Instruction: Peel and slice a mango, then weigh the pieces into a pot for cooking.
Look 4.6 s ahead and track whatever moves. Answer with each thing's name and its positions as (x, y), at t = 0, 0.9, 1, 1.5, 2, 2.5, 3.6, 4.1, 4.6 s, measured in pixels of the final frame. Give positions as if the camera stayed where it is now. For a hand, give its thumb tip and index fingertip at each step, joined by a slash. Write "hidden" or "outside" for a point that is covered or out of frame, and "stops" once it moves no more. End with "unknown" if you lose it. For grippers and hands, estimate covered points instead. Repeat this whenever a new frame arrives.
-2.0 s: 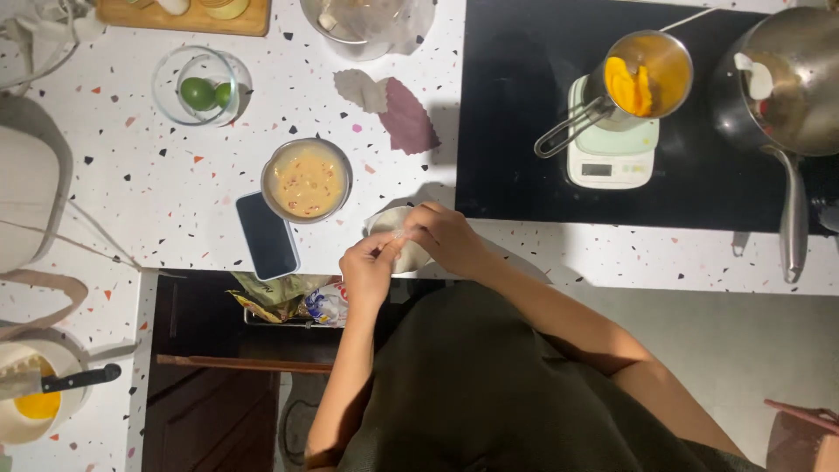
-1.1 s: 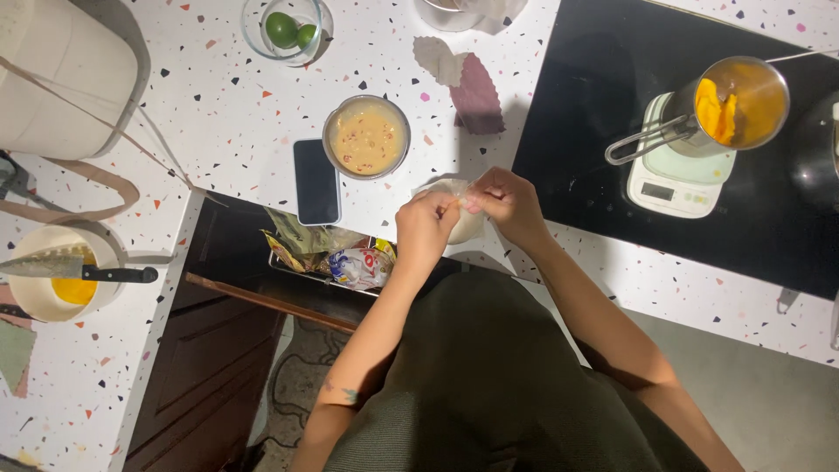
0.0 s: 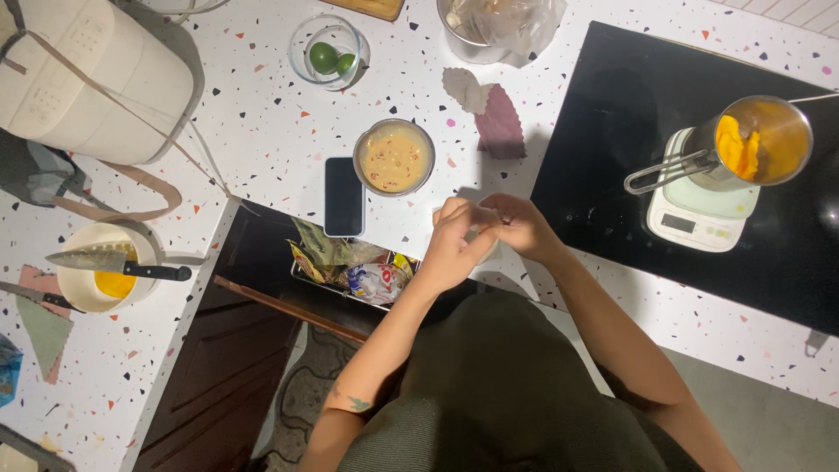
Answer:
left hand: (497, 232)/(498, 227) (454, 251)/(451, 246) (457, 242)/(453, 233) (477, 229)/(467, 221) (473, 227)/(471, 225) (473, 231)/(469, 223) (465, 227)/(468, 223) (476, 222)/(482, 185) (465, 209)/(465, 202)
right hand: (481, 227)/(479, 214) (492, 209)/(495, 205) (491, 208)/(495, 204) (479, 213)/(484, 212) (487, 208)/(495, 205) (489, 200)/(496, 200) (497, 202)/(506, 203) (498, 215)/(508, 215) (498, 220)/(498, 226)

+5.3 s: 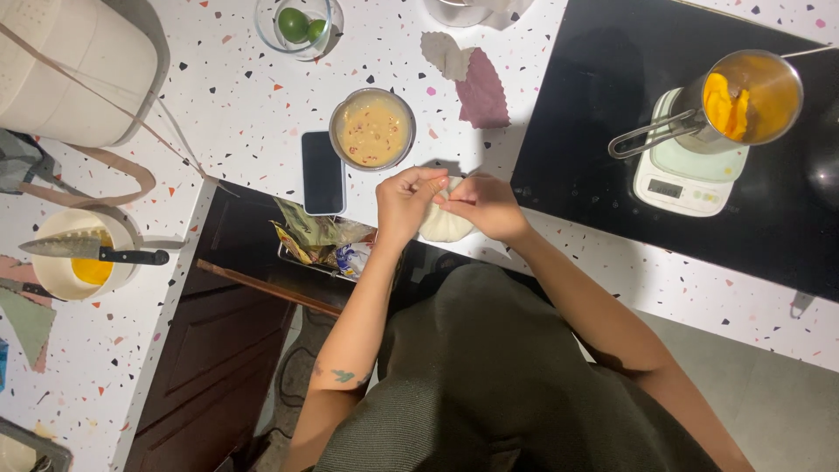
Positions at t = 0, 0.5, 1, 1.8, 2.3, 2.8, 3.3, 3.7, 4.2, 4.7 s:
clear plastic bag of sugar: (446, 215) (448, 210) (460, 195) (496, 239) (781, 265) outside outside outside outside outside
yellow rubber band: hidden hidden (472, 217) (487, 204) (494, 198) stops
left hand: (446, 179)/(443, 173) (455, 215)/(448, 196) (450, 189)/(457, 188) (485, 234)/(492, 237) (749, 235)/(741, 235) outside/(825, 199) outside/(828, 151) outside outside outside
right hand: (445, 210)/(452, 203) (456, 201)/(463, 207) (476, 224)/(470, 226) (507, 256)/(505, 212) (811, 262)/(800, 243) outside outside outside outside outside

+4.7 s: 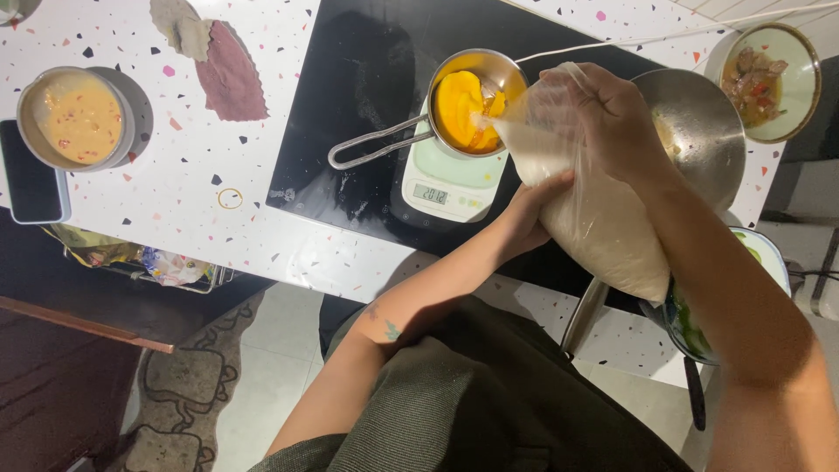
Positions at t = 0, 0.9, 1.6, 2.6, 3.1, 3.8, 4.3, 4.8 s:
clear plastic bag of sugar: (583, 191) (579, 196) (654, 202) (628, 203) (595, 206) (573, 199) stops
left hand: (567, 179)/(579, 166) (576, 195)/(580, 171) (528, 266)/(514, 234) (548, 285)/(534, 194) (576, 247)/(579, 177) (551, 196)/(578, 197) stops
right hand: (569, 85)/(549, 78) (607, 100)/(589, 88) (807, 268)/(789, 216) (781, 241)/(757, 207) (707, 198)/(676, 185) (550, 82)/(535, 101) (549, 76)/(544, 104) (548, 77)/(544, 105)

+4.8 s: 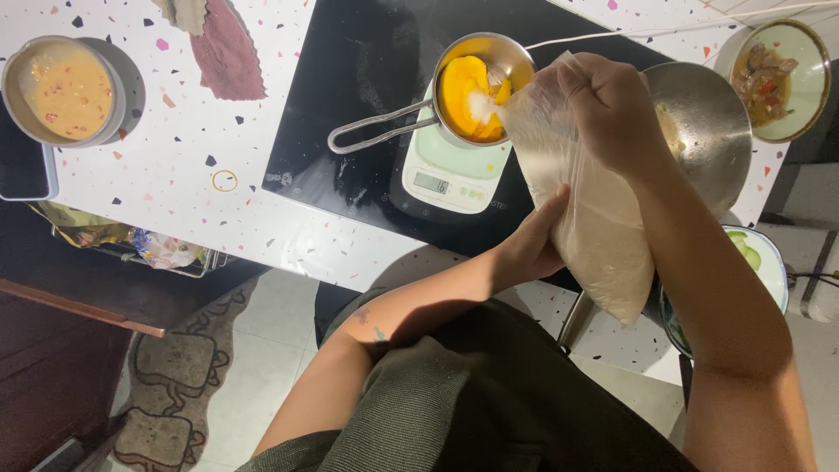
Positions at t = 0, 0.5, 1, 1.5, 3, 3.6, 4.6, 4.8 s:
right hand: (565, 67)/(559, 96) (563, 70)/(549, 88) (560, 66)/(548, 89) (555, 63)/(540, 82) (590, 79)/(562, 91) (563, 87)/(542, 100) (567, 79)/(544, 88) (562, 79)/(542, 88)

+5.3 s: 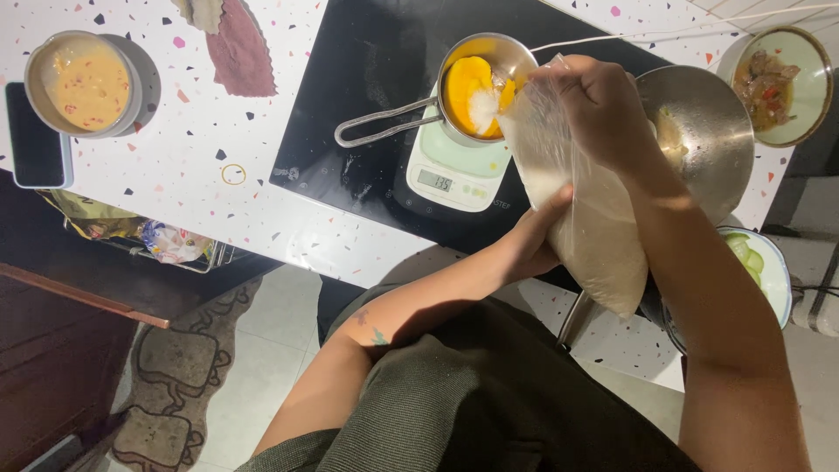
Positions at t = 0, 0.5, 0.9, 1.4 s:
right hand: (550, 70)/(534, 84) (555, 72)/(534, 81) (573, 76)/(547, 84) (561, 77)/(541, 85)

